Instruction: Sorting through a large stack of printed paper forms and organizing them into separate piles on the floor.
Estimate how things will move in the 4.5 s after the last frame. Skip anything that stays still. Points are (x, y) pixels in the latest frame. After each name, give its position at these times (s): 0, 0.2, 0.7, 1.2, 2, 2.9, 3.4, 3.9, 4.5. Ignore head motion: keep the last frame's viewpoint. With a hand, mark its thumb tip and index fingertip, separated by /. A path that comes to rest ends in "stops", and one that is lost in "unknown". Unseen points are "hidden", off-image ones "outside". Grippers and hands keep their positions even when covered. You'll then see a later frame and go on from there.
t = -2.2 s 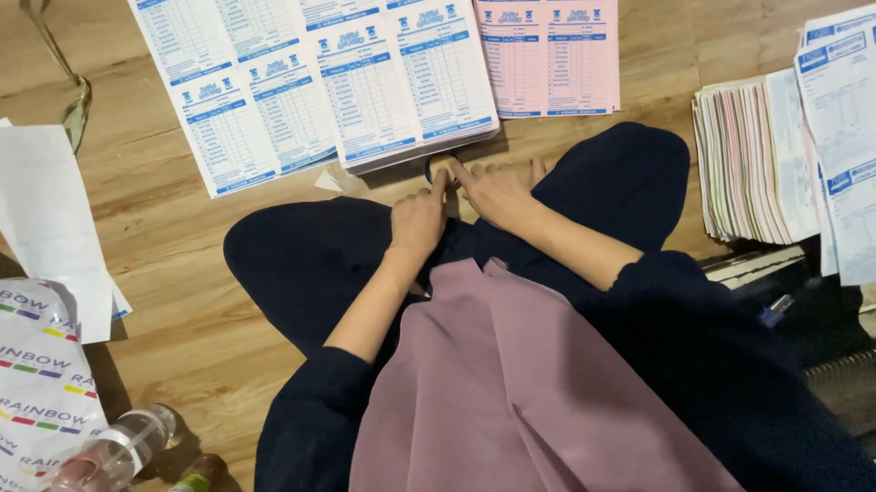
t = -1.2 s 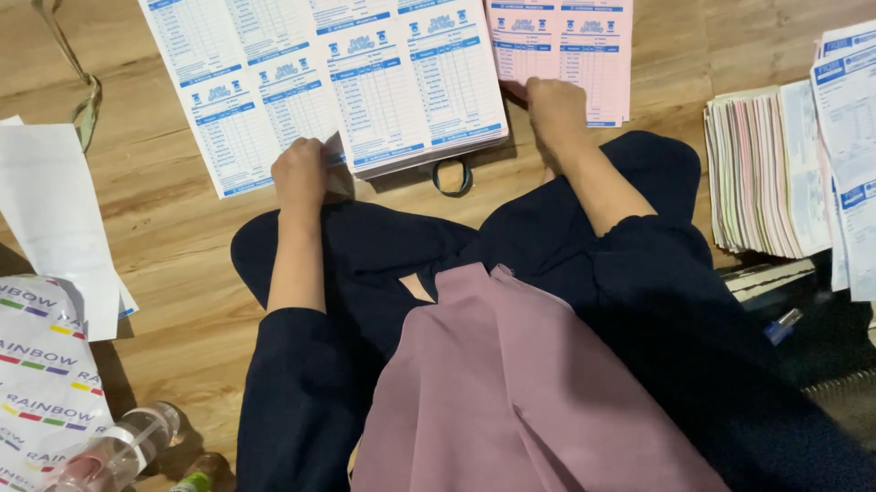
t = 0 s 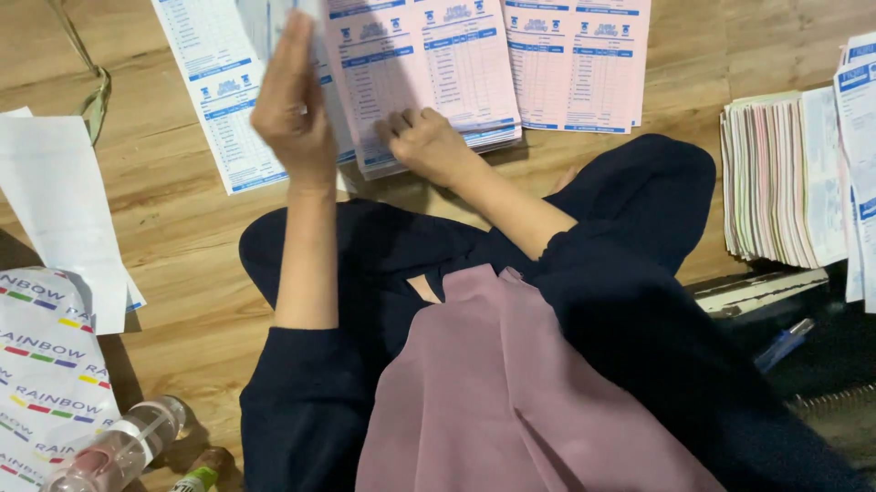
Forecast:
pink form sheet: (424, 61) (482, 86) (505, 65) (505, 65) hidden hidden hidden hidden hidden
white form sheet: (274, 30) (376, 35) (418, 58) (415, 66) (415, 66) hidden hidden hidden hidden
pink form sheet: (578, 52) (578, 52) (578, 52) (576, 61) (470, 35) (505, 62) (505, 62) (505, 62) hidden
white form sheet: (226, 85) (226, 85) (226, 85) (226, 85) (263, 69) (418, 48) (411, 62) (411, 62) hidden
pink form sheet: hidden hidden hidden hidden (589, 68) (589, 68) (570, 61) (589, 40) (417, 59)
white form sheet: hidden hidden hidden hidden (266, 90) (266, 90) (266, 90) (263, 91) (240, 73)
left hand: (309, 60)/(301, 34) (458, 68)/(463, 40) (373, 103)/(366, 61) (341, 162)/(341, 139) (249, 99)/(236, 75) (415, 101)/(414, 64) (346, 171)/(339, 130) (339, 147)/(324, 158) (214, 93)/(201, 72)
right hand: (389, 129)/(383, 123) (426, 138)/(423, 128) (531, 124)/(531, 87) (555, 92)/(578, 100) (422, 76)/(404, 69) (535, 136)/(529, 110) (549, 107)/(555, 117) (592, 55)/(590, 56) (388, 128)/(371, 129)

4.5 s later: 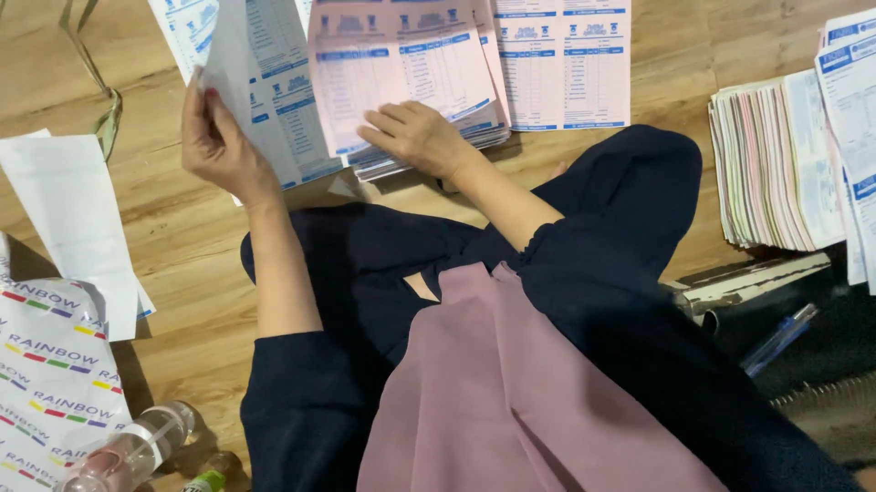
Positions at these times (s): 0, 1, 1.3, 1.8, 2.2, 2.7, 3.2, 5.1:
pink form sheet: (400, 55) (488, 59) (488, 59) (488, 59) (488, 59) hidden hidden hidden
white form sheet: (230, 66) (392, 75) (392, 75) (392, 75) (392, 75) (392, 75) hidden hidden
pink form sheet: (561, 52) (561, 52) (565, 63) (581, 54) (509, 61) (410, 71) (495, 67) (478, 26)
white form sheet: (281, 96) (281, 96) (281, 96) (253, 91) (256, 87) (214, 84) (383, 39) outside
thick stack of white and pink forms: (472, 137) (472, 137) (472, 137) (472, 137) (472, 137) (472, 137) (472, 137) (441, 57)
left hand: (215, 96)/(202, 77) (322, 139)/(303, 100) (344, 169)/(345, 135) (323, 150)/(320, 156) (306, 144)/(295, 161) (219, 136)/(219, 144) (456, 89)/(452, 66) (418, 81)/(338, 18)
right hand: (381, 127)/(364, 128) (527, 130)/(517, 114) (521, 149)/(517, 117) (577, 75)/(584, 70) unknown

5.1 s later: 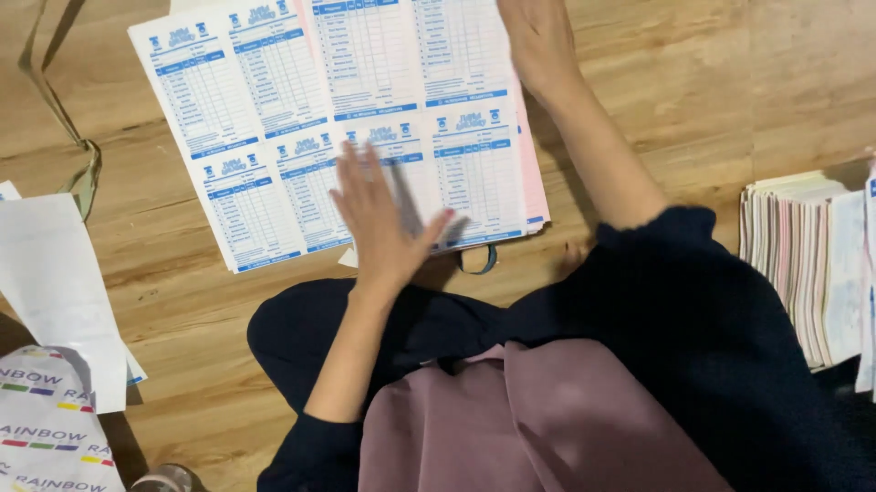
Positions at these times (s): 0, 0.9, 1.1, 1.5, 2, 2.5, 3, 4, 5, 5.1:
white form sheet: (418, 116) (447, 178) (447, 178) (447, 178) (447, 178) (447, 178) (447, 178) hidden hidden hidden
thin bunch of white laundry forms: (239, 144) (239, 144) (239, 144) (256, 146) (250, 142) (204, 260) (365, 442) (390, 286) (462, 224) (461, 217)
thick stack of white and pink forms: (493, 225) (441, 181) (447, 174) stops
left hand: (453, 210)/(367, 143) (396, 268)/(340, 234) (369, 271)/(328, 235) (276, 247)/(215, 266) (234, 232)/(208, 245) (124, 380)/(138, 359) outside (227, 316)/(216, 275) (352, 272)/(315, 308) (345, 263)/(316, 298)
right hand: outside (568, 183)/(551, 165) (578, 186)/(562, 170) (590, 168)/(592, 152) (579, 165)/(565, 158) (541, 217)/(544, 179) (503, 283)/(521, 233) (498, 383)/(483, 334) (604, 190)/(599, 178) (604, 183)/(600, 174)

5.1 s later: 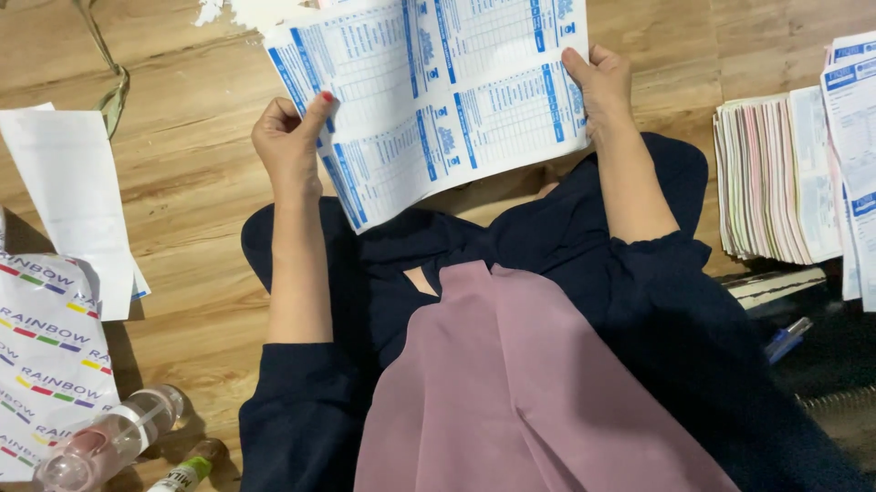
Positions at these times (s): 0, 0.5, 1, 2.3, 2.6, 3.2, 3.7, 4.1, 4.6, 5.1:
thin bunch of white laundry forms: (435, 93) (400, 7) (411, 43) (405, 32) stops
thick stack of white and pink forms: (424, 59) (424, 59) (424, 59) (437, 129) (436, 129) (434, 122) (430, 125) (428, 133) (437, 134) (430, 130)
left hand: (326, 96)/(299, 128) outside/(249, 4) (309, 40)/(249, 17) (387, 165)/(358, 145) (386, 163)/(357, 143) (245, 45)/(228, 36) outside outside (352, 125)/(346, 120) (368, 122)/(351, 145)
right hand: (562, 54)/(559, 50) outside outside (513, 135)/(519, 122) (512, 136)/(519, 123) (543, 19)/(553, 5) unknown

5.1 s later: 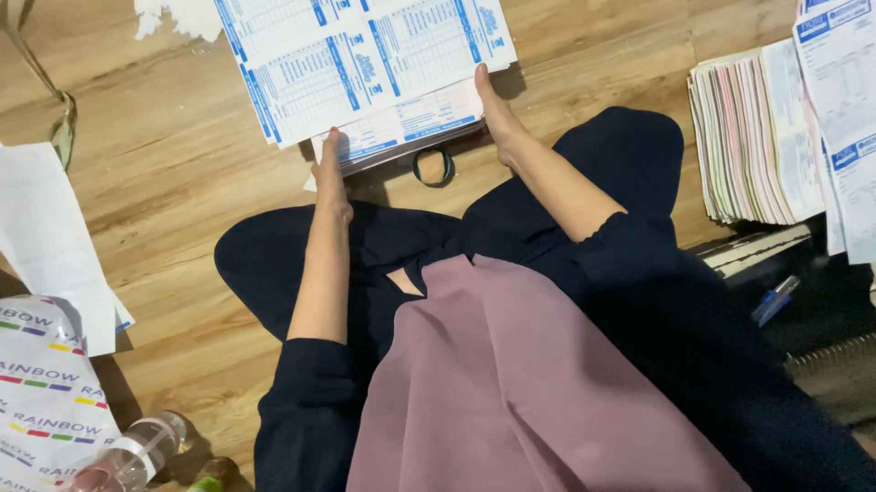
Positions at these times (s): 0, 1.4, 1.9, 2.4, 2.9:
thin bunch of white laundry forms: (359, 25) (352, 13) outside (369, 4) (363, 7)
thick stack of white and pink forms: (400, 130) (395, 125) (401, 111) (407, 123) (405, 122)
left hand: (333, 131)/(320, 153) (328, 127)/(332, 147) (312, 172)/(366, 157) (297, 125)/(338, 142) (304, 111)/(332, 120)
right hand: (481, 65)/(461, 87) (448, 79)/(483, 85) (454, 57)/(462, 69) (462, 78)/(478, 84) (464, 68)/(479, 83)

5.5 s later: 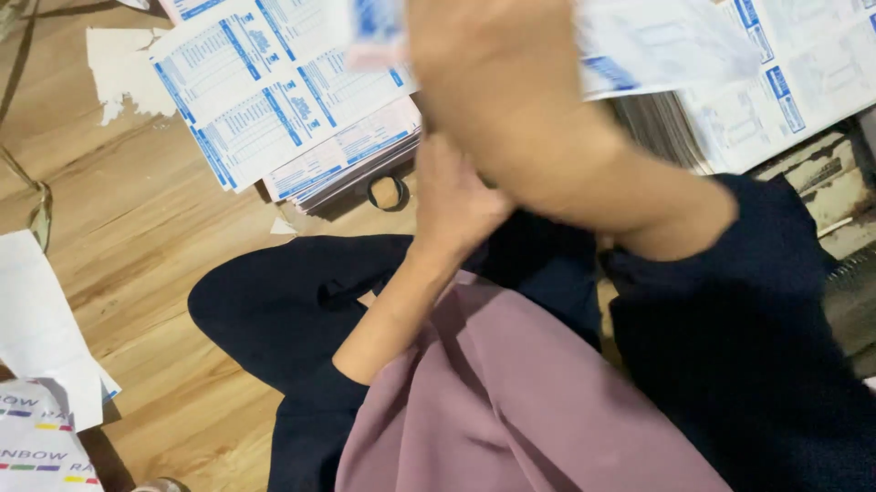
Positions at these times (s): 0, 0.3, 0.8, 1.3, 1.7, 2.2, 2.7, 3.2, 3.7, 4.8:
bunch of blue-headed FIQRI forms: hidden (321, 178) (266, 205) (258, 239) (258, 246) (190, 118) (245, 99) (267, 109) (463, 86) (828, 104)
left hand: (550, 175)/(438, 45) (322, 217)/(299, 200) (225, 265)/(229, 254) (198, 309)/(194, 272) (85, 360)/(154, 321) (151, 164)/(134, 162) (210, 156)/(176, 144) (205, 156)/(187, 142) (285, 105)/(283, 86) (294, 163)/(286, 149)

